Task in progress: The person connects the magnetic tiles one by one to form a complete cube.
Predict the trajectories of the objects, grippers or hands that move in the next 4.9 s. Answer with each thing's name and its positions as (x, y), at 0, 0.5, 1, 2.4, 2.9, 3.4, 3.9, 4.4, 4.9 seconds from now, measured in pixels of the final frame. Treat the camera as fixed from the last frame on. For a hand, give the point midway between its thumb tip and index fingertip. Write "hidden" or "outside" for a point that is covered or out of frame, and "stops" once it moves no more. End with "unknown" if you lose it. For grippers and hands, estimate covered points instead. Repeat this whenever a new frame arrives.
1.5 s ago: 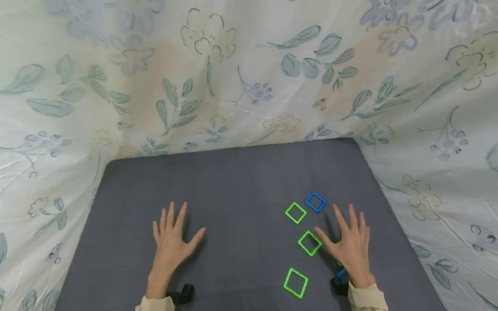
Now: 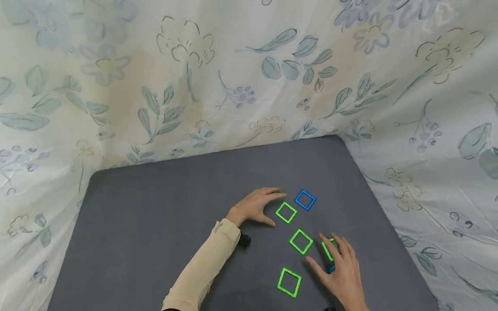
green square magnetic tile: (286, 213) (287, 214) (267, 215) (225, 218) (226, 218) (226, 218) (230, 218) stops
green square magnetic tile: (301, 242) (301, 242) (301, 242) (301, 242) (300, 241) (301, 240) (271, 217) (246, 215) (241, 216)
left hand: (283, 211) (294, 215) (275, 213) (230, 215) (230, 215) (231, 216) (234, 214) stops
right hand: (316, 249) (321, 252) (317, 249) (294, 241) (295, 244) (294, 239) (270, 219) (244, 217) (239, 219)

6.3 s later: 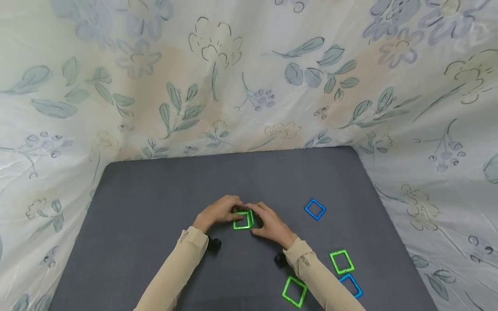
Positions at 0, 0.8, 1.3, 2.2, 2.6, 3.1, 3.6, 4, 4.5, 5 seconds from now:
green square magnetic tile: (251, 218) (248, 218) (246, 213) (242, 217) (239, 211) stops
green square magnetic tile: (295, 291) (295, 291) (295, 291) (295, 291) (296, 289) (295, 288) (293, 276) (289, 248) (261, 216) (252, 214)
left hand: (247, 215) (247, 219) (238, 222) (240, 223) (237, 218) stops
right hand: (249, 218) (249, 220) (281, 250) (293, 287) (294, 288) (293, 292) (290, 277) (287, 249) (261, 218) (253, 216)

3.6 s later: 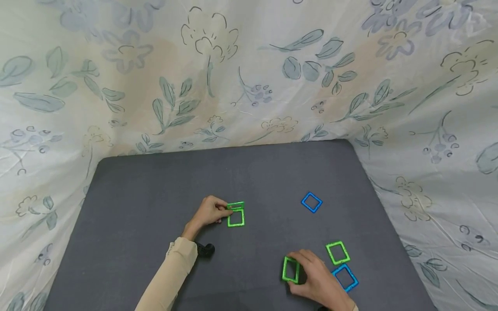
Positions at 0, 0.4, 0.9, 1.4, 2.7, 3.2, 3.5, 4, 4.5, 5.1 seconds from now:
green square magnetic tile: (291, 270) (287, 242) (259, 212) (250, 210) (245, 213) stops
left hand: (234, 212) (234, 213) (234, 215) (234, 213) (234, 213) (235, 213) (235, 213) (242, 204) stops
right hand: (288, 271) (285, 243) (259, 213) (250, 211) (242, 215) (243, 216) (243, 216) (243, 216) (243, 218) (248, 216)

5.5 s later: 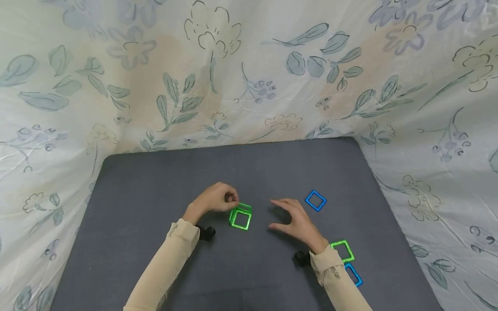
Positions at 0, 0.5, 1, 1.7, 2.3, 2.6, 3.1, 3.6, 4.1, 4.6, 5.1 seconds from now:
green square magnetic tile: (233, 216) (236, 218) (238, 219) (239, 222) (239, 221) (239, 221) (239, 222) stops
green square magnetic tile: (342, 251) (342, 251) (342, 251) (342, 251) (342, 252) (340, 248) (331, 234) (293, 217) (271, 216) (257, 219) (256, 222)
right hand: (272, 215) (284, 225) (317, 241) (337, 249) (343, 250) (340, 246) (331, 233) (292, 217) (271, 216) (257, 217) (256, 222)

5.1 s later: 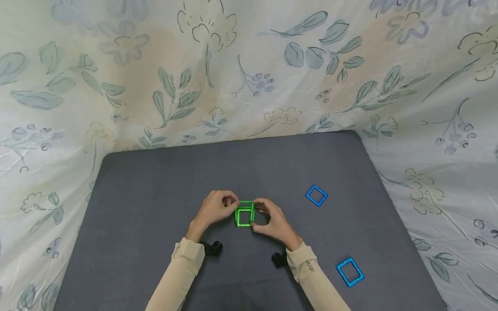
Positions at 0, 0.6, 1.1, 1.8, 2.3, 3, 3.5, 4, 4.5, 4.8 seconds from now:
green square magnetic tile: (245, 205) (245, 204) (245, 205) (246, 205) (245, 205) (245, 207) (241, 206) (235, 208) (232, 210) (232, 213)
green square magnetic tile: (253, 213) (253, 215) (253, 215) (253, 215) (253, 215) (253, 215) (252, 212) (247, 209) stops
left hand: (240, 203) (241, 204) (241, 205) (246, 205) (248, 205) (249, 206) (246, 207) (239, 208) (237, 211) (238, 213)
right hand: (253, 214) (251, 218) (251, 219) (251, 219) (251, 218) (255, 218) (253, 216) (260, 210) (321, 223) (341, 256)

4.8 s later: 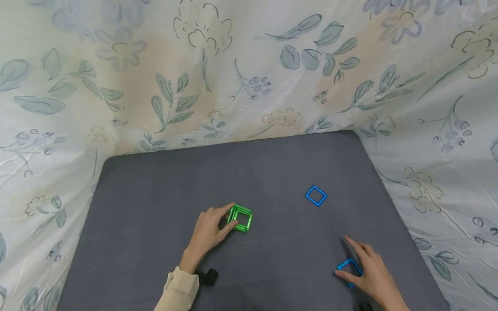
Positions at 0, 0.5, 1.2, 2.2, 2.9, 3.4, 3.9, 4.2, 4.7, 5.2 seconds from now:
blue square magnetic tile: (350, 272) (350, 272) (350, 272) (351, 265) (331, 241) (290, 223) (263, 218) (256, 217) (253, 219) (252, 220)
right hand: (342, 256) (345, 266) (346, 270) (351, 261) (332, 240) (290, 223) (263, 218) (257, 217) (253, 219) (250, 221)

